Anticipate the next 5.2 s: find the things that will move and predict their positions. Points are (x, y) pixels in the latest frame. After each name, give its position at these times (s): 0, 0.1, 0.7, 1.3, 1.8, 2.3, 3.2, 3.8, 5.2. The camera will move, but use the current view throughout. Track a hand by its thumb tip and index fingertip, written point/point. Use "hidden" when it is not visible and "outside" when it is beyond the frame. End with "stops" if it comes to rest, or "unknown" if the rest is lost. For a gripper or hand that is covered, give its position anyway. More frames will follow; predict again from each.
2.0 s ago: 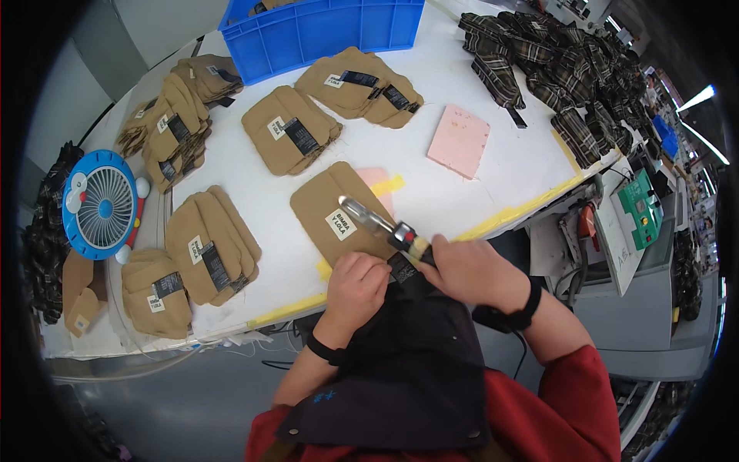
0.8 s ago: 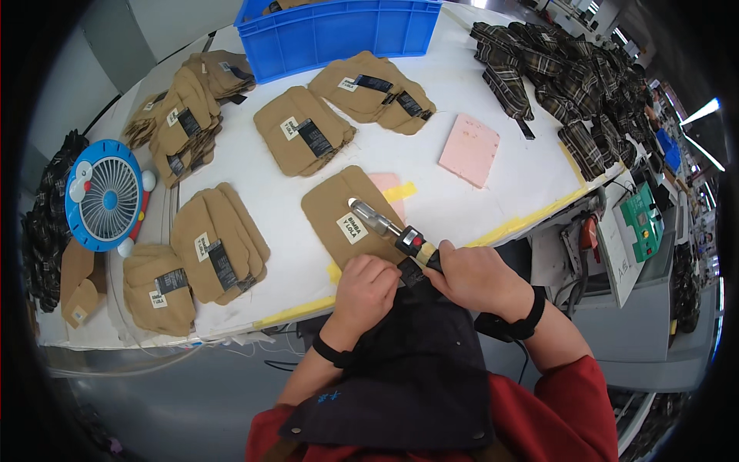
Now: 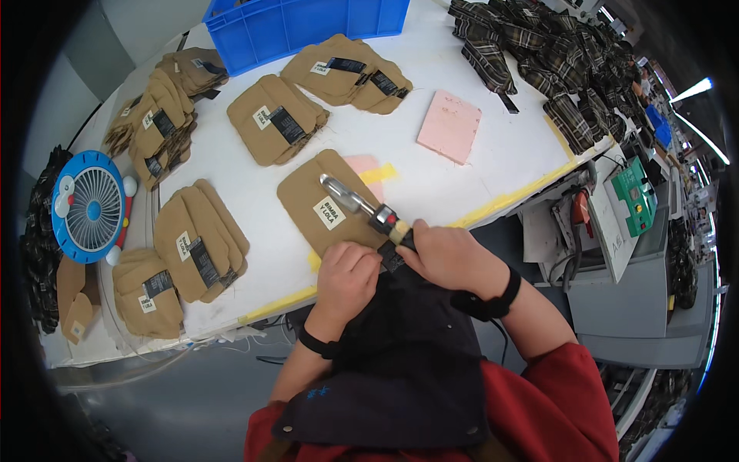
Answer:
handheld mini iron with black handle: (382, 218) (378, 210) (398, 245) (356, 181) (374, 197) (408, 258) (415, 159) stops
tan fabric panel with labels: (333, 208) (334, 207) (335, 207) (334, 207) (335, 208) (332, 209) (335, 212) (336, 209) (191, 232)
left hand: (376, 262)/(377, 261) (377, 261)/(378, 260) (375, 260)/(376, 259) (375, 259)/(376, 259) (377, 261)/(378, 260) (376, 261)/(376, 261) (332, 212)/(321, 169) (323, 211)/(292, 159) (286, 149)/(280, 142)
right hand: (402, 252)/(425, 243) (398, 246)/(420, 236) (417, 278)/(438, 264) (378, 213)/(401, 205) (395, 229)/(417, 217) (425, 287)/(446, 274) (414, 195)/(417, 201) stops

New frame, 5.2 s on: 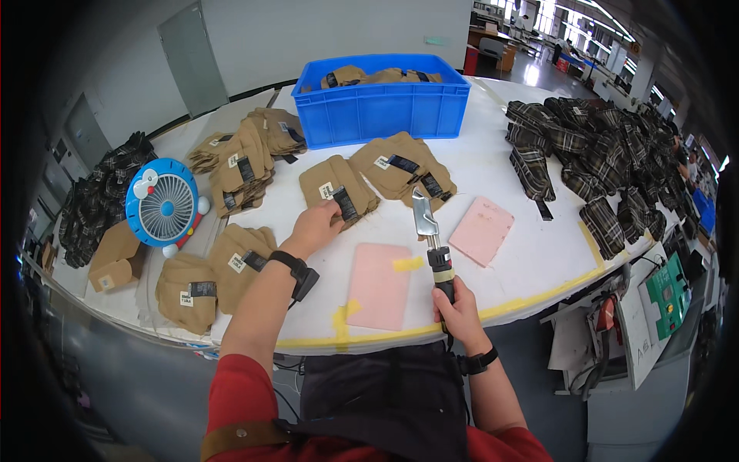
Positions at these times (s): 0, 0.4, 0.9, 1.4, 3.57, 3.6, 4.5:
handheld mini iron with black handle: (439, 259) (439, 259) (438, 256) (436, 255) (384, 265) (380, 262) (388, 282)
tan fabric panel with labels: (333, 192) (332, 192) (358, 263) (365, 283) stops
left hand: (341, 225)/(337, 217) (333, 215)/(331, 214) (362, 301)/(360, 296) (376, 319)/(366, 291) (383, 332)/(390, 328) stops
right hand: (433, 291)/(436, 292) (432, 292)/(434, 291) (431, 288)/(434, 290) (431, 287)/(435, 290) (398, 302)/(421, 300) (393, 295)/(416, 295) (398, 311)/(419, 309)

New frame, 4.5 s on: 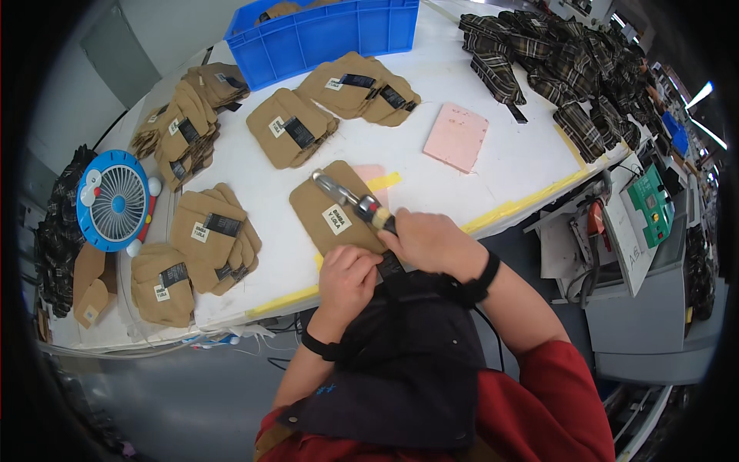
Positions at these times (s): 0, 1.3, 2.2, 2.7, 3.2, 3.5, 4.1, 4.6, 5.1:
handheld mini iron with black handle: (367, 208) (378, 207) (366, 197) (365, 193) (374, 210) (381, 218) (403, 247) (405, 255) (366, 190)
right hand: (385, 237)/(407, 231) (396, 237)/(421, 230) (386, 227)/(412, 223) (383, 222)/(410, 219) (391, 241)/(416, 236) (398, 250)/(422, 245) (417, 281)/(440, 271) (419, 287)/(443, 278) (383, 224)/(408, 217)

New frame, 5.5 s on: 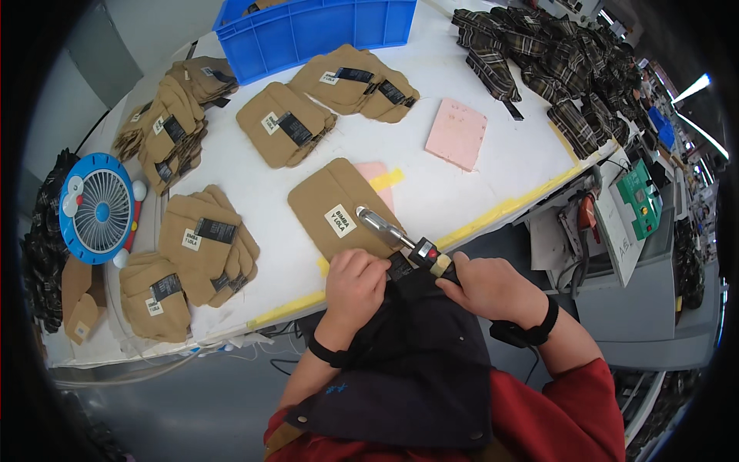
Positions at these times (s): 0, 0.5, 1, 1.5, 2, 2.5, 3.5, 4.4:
handheld mini iron with black handle: (424, 253) (373, 200) (388, 217) (420, 248) (356, 179) (422, 164) (419, 169) (422, 173)
tan fabric panel with labels: (344, 215) (346, 212) (347, 213) (348, 210) (337, 220) (353, 213) (341, 216) (202, 237)
left hand: (384, 267)/(386, 266) (382, 267)/(387, 263) (382, 268)/(386, 265) (384, 264)/(386, 262) (368, 291)/(369, 282) unknown
right hand: (439, 281)/(462, 270) (393, 231)/(417, 222) (406, 250)/(428, 239) (433, 276)/(457, 263) (373, 204)/(388, 204) (431, 195)/(431, 202) (424, 205)/(425, 207) (424, 209)/(427, 210)

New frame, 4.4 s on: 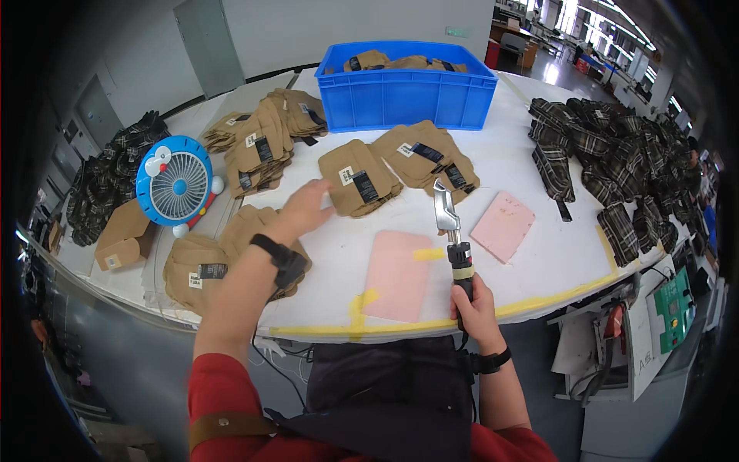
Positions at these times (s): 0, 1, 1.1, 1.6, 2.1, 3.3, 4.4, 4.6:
handheld mini iron with black handle: (460, 255) (457, 254) (455, 256) (459, 252) (458, 250) (432, 327) (418, 293) (418, 281)
tan fabric panel with labels: (354, 178) (354, 175) (355, 175) (363, 181) (385, 265) (390, 276) (379, 271) (378, 271)
left hand: (327, 210)/(328, 186) (361, 194)/(345, 164) (364, 194)/(347, 163) (368, 205)/(363, 197) (389, 294)/(381, 290) (391, 324)/(399, 323) (397, 328)/(400, 325) (397, 329)/(401, 326)
right hand: (452, 287)/(455, 289) (450, 287)/(452, 288) (449, 287)/(451, 289) (450, 285)/(453, 287) (450, 283)/(453, 286) (440, 358)/(454, 343) (425, 320)/(447, 319) (426, 309)/(447, 308)

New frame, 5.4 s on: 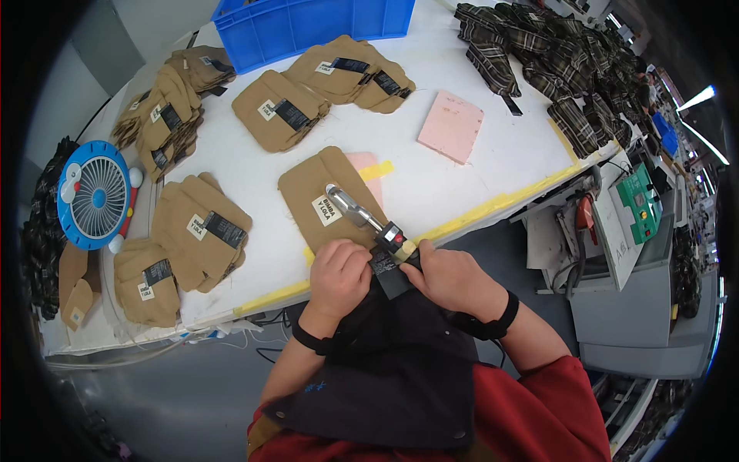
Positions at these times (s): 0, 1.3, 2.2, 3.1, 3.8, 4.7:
handheld mini iron with black handle: (390, 237) (352, 180) (369, 205) (365, 203) (373, 215) (385, 239)
right hand: (406, 270)/(428, 260) (370, 210)/(396, 208) (399, 247)/(395, 203) (397, 250)/(389, 218) (406, 262)/(392, 220) (412, 290)/(399, 251)

